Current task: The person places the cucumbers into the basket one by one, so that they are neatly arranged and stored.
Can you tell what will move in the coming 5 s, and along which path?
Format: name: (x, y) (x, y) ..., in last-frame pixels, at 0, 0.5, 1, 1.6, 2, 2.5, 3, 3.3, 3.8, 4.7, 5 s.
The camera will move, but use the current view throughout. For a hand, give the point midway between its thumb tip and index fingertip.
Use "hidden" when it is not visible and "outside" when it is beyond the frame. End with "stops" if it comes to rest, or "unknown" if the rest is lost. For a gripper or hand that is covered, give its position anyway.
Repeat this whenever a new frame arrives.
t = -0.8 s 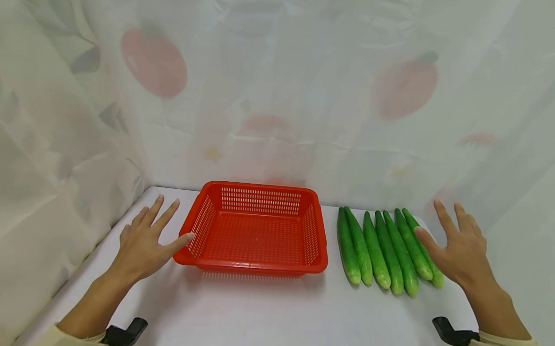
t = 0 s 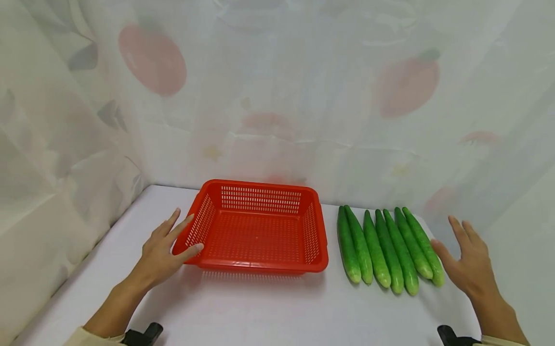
green cucumber: (424, 243) (424, 243) (424, 243) (424, 243) (421, 243) (421, 242) (425, 243) (428, 244) (433, 245) (428, 229) (420, 222)
right hand: (441, 230) (442, 242) (439, 247) (434, 258) (431, 268) (430, 268) (444, 267) (451, 269) (459, 267) (458, 250) (451, 242)

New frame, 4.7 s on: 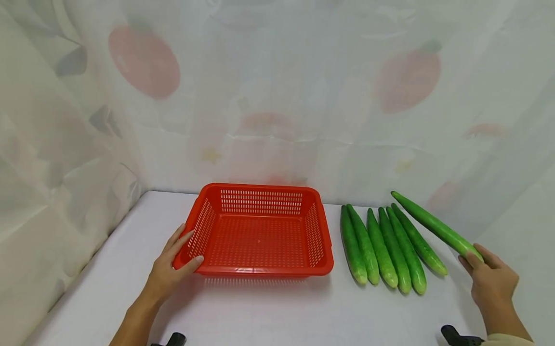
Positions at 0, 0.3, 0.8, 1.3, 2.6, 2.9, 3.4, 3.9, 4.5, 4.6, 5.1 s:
green cucumber: (435, 226) (427, 219) (414, 209) (398, 203) (328, 217) (312, 224) (293, 233) (279, 240) (265, 250) (264, 252) (262, 254)
right hand: (466, 246) (459, 238) (453, 231) (442, 224) (369, 226) (351, 230) (333, 235) (316, 238) (296, 244) (293, 245) (285, 248)

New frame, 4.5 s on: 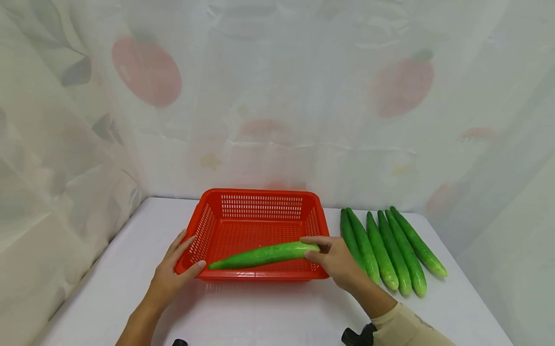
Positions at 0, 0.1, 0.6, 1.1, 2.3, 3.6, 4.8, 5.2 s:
green cucumber: (266, 255) (265, 256) (263, 258) (262, 261) (256, 263) (266, 255) stops
right hand: (296, 248) (294, 249) (286, 252) (282, 256) (274, 257) (290, 240) (339, 234) (363, 233)

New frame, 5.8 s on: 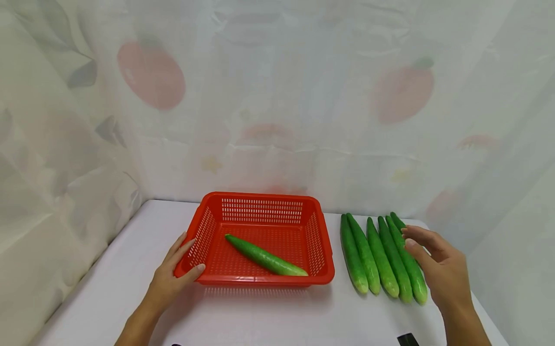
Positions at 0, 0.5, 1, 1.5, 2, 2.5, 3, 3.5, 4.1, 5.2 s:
green cucumber: (418, 249) (418, 249) (418, 249) (418, 249) (418, 249) (418, 249) (418, 249) (419, 249) (418, 248) (427, 242)
right hand: (402, 237) (419, 241) (433, 240) (437, 245) (439, 249) (435, 254) (426, 259) (426, 260) (429, 260) (441, 257)

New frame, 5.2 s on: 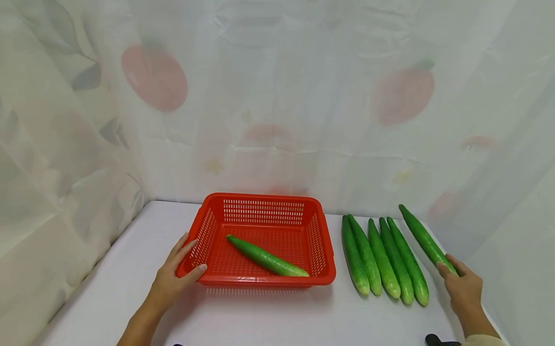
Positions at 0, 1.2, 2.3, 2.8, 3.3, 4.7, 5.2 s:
green cucumber: (428, 243) (420, 232) (388, 221) (362, 217) (338, 221) (283, 241) (270, 252)
right hand: (442, 258) (437, 249) (413, 238) (388, 233) (364, 233) (306, 244) (291, 252)

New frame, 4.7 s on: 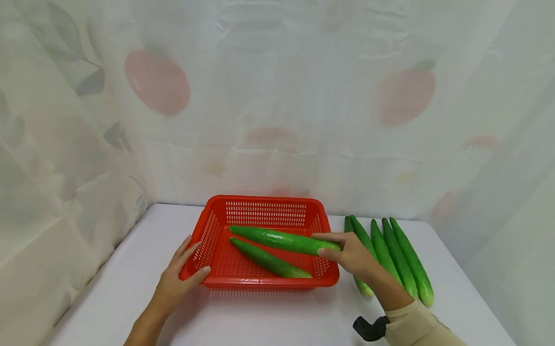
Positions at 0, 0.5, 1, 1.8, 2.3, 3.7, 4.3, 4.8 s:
green cucumber: (286, 242) (273, 254) (265, 268) (260, 271) stops
right hand: (309, 245) (294, 253) (283, 264) (285, 264) (288, 257) (339, 250) (386, 243) (410, 244)

